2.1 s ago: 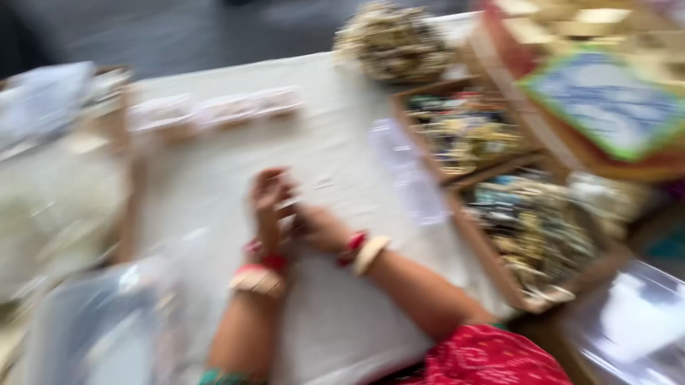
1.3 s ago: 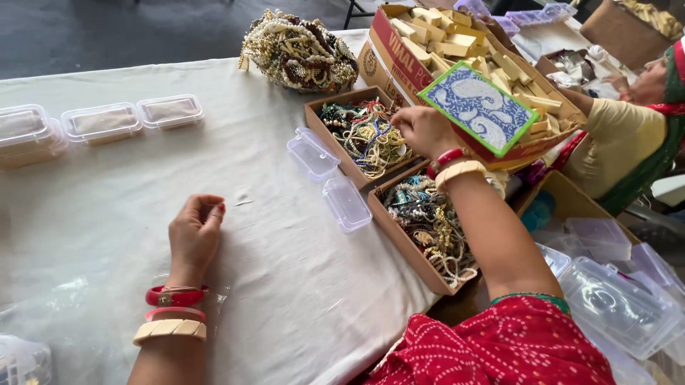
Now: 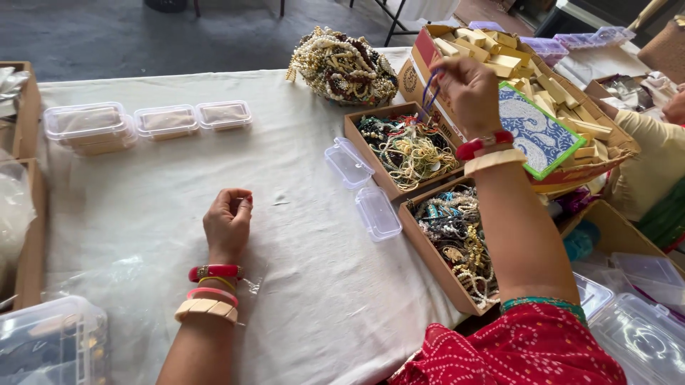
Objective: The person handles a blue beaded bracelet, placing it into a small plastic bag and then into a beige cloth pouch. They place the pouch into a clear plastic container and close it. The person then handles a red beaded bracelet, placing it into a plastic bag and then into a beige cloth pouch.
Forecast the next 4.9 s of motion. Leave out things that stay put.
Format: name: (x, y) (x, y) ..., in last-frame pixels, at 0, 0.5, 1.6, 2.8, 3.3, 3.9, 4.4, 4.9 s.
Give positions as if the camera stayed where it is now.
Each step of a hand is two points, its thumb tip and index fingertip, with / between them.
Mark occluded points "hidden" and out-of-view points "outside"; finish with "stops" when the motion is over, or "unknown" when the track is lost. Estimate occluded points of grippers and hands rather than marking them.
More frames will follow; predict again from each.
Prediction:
blue beaded bracelet: (428, 96) (263, 216) (325, 204) (324, 197) (322, 200) (325, 189) stops
left hand: (247, 197)/(248, 194) (240, 190)/(270, 192) (293, 207)/(289, 205) (302, 212)/(301, 210) (298, 210)/(299, 208) (303, 214)/(305, 212) stops
right hand: (440, 73)/(433, 67) (274, 191)/(268, 191) (353, 226)/(351, 226) (310, 210)/(305, 207) (318, 205)/(316, 203) (319, 209)/(321, 206) (317, 211)/(318, 206) (312, 208)/(318, 205)

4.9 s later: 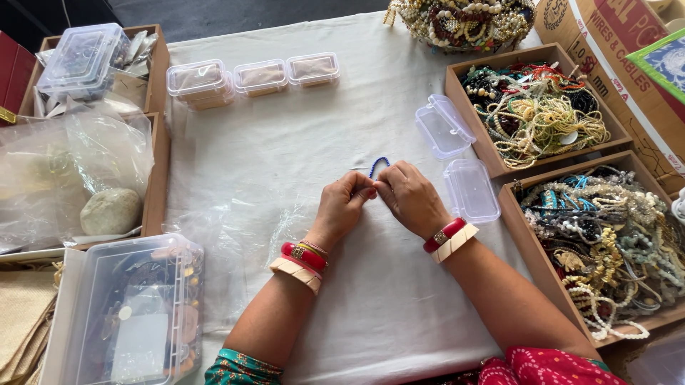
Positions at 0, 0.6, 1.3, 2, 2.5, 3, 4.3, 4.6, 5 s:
blue beaded bracelet: (378, 170) (378, 172) (378, 181) (377, 180) (376, 179) (375, 176) (380, 192) (360, 179) (367, 188)
left hand: (372, 188)/(371, 186) (369, 186)/(371, 184) (372, 185)/(373, 184) (371, 182)/(372, 183) (371, 183)/(372, 184) (360, 173)/(367, 177) (379, 190)/(381, 191) (347, 166)/(361, 170) (364, 179)/(364, 178)
right hand: (376, 184)/(384, 182) (377, 186)/(379, 180) (382, 177)/(384, 186) (379, 178)/(381, 183) (380, 181)/(380, 181) (383, 171)/(379, 174) (382, 175)/(383, 171) (374, 179)/(368, 171) (365, 185)/(374, 181)

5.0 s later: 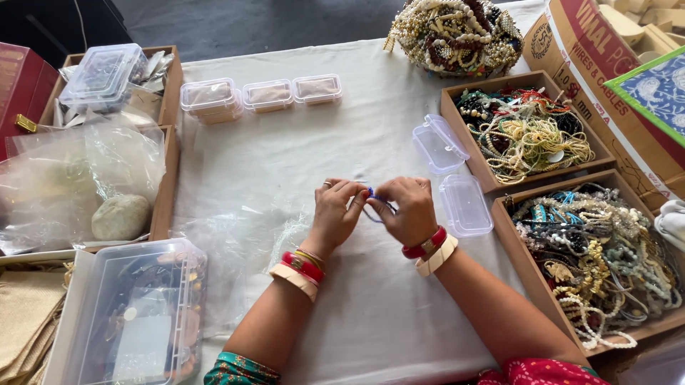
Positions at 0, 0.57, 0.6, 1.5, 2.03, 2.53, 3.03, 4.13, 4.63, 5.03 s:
blue beaded bracelet: (370, 201) (360, 182) (361, 182) (373, 205) (373, 202) stops
small clear plastic bag: (290, 235) (290, 235) (290, 235) (290, 235) (290, 235) (290, 235) (290, 235) (324, 234) (341, 208) (359, 275)
left hand: (367, 193)/(367, 193) (355, 182)/(360, 176) (357, 183)/(362, 175) (368, 204)/(359, 191) (364, 198)/(351, 183) (338, 195)/(323, 189) (332, 223)/(315, 207) (324, 219)/(313, 206) (310, 176)/(304, 178) (364, 218)/(339, 218)
right hand: (368, 199)/(377, 195) (370, 198)/(370, 188) (370, 197)/(371, 188) (374, 199)/(376, 197) (376, 199)/(374, 194) (389, 183)/(380, 170) (405, 174)/(387, 156) (337, 231)/(341, 192) (364, 206)/(362, 185) (355, 229)/(362, 215)

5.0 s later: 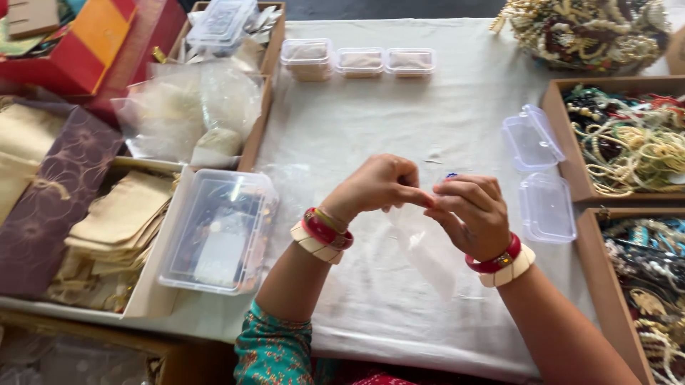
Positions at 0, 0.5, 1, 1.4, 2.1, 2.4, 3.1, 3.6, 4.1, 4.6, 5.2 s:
blue beaded bracelet: (452, 176) (452, 176) (452, 176) (452, 176) (452, 176) (452, 176) (441, 183) (446, 187) (439, 179) (408, 186) (416, 207)
small clear plastic bag: (428, 244) (416, 191) (410, 175) (415, 169) (465, 207) (401, 167) (369, 157) (372, 158) (374, 160) (382, 169) (405, 192)
left hand: (433, 202)/(407, 197) (431, 177)/(408, 181) (444, 191)/(429, 191) (461, 217)/(460, 217) (436, 181)/(455, 131) (386, 144)/(394, 129) (335, 131)/(353, 124) (335, 136)/(352, 128) (339, 137)/(357, 129) (337, 143)/(375, 134) (367, 155)/(424, 153)
right hand: (421, 212)/(432, 199) (410, 228)/(418, 209) (423, 217)/(415, 211) (416, 209)/(405, 178) (441, 194)/(452, 159) (415, 209)/(395, 188) (443, 196)/(446, 185) (449, 197)/(452, 192) (443, 190)/(445, 184) (458, 188)/(443, 166) (436, 202)/(439, 162)

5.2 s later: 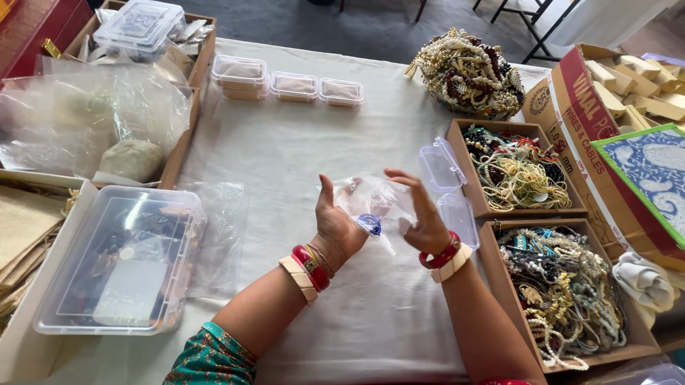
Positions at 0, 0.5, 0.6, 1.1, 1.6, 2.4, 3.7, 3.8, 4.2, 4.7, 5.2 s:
blue beaded bracelet: (368, 224) (386, 210) (381, 217) (380, 204) (378, 197) (389, 201) (375, 199) (369, 208) (367, 217) (377, 204) (376, 196)
small clear plastic bag: (375, 206) (394, 188) (388, 188) (396, 179) (396, 182) (366, 194) (365, 164) (373, 175) (379, 188) (382, 199) (384, 191)
left hand: (318, 172)/(367, 175) (355, 179)/(361, 168) (374, 190)/(377, 176) (370, 189)/(369, 180) (378, 199)/(372, 193) (341, 176)/(347, 157) (360, 177)/(363, 173) (362, 180)/(366, 178) (369, 188)/(361, 183) (375, 195)/(373, 186) (374, 193)/(376, 190)
right hand: (386, 218)/(391, 181) (425, 181)/(420, 176) (419, 182)/(415, 177) (417, 186)/(408, 187) (406, 190)/(402, 187) (399, 194)/(410, 165) (397, 192)/(396, 187) (398, 193)/(403, 179) (387, 201)/(386, 183) (392, 194)/(397, 188) (405, 186)/(398, 187)

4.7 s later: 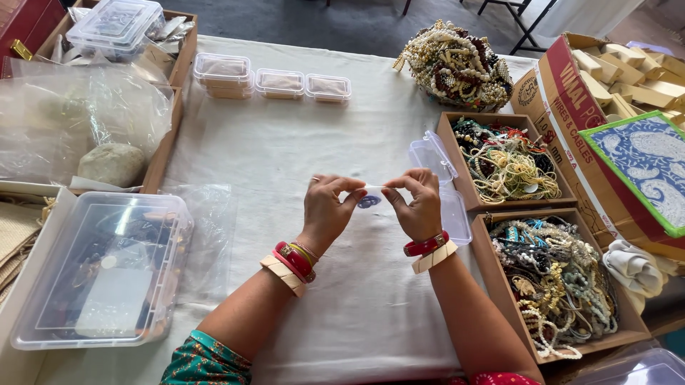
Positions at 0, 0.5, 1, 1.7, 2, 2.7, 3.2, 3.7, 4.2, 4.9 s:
blue beaded bracelet: (367, 201) (366, 193) (367, 193) (380, 195) (376, 204) (377, 196) (378, 205) (367, 251) (375, 245) (374, 222)
small clear plastic bag: (371, 196) (373, 188) (366, 183) (376, 189) (374, 211) (374, 202) (373, 196) (368, 228) (371, 228) (370, 208)
left hand: (364, 192)/(362, 183) (363, 190)/(365, 187) (356, 182)/(354, 182) (355, 184)/(353, 191) (365, 192)/(366, 196) (368, 189)/(355, 171) (372, 198)/(363, 174) (359, 192)/(362, 191) stops
right hand: (381, 190)/(387, 184) (394, 182)/(387, 183) (384, 190)/(380, 192) (386, 198)/(381, 188) (389, 200)/(383, 179) (389, 194)/(394, 168) (398, 184)/(385, 190) (391, 185)/(377, 190) (380, 199)/(374, 191) (394, 195)/(387, 174)

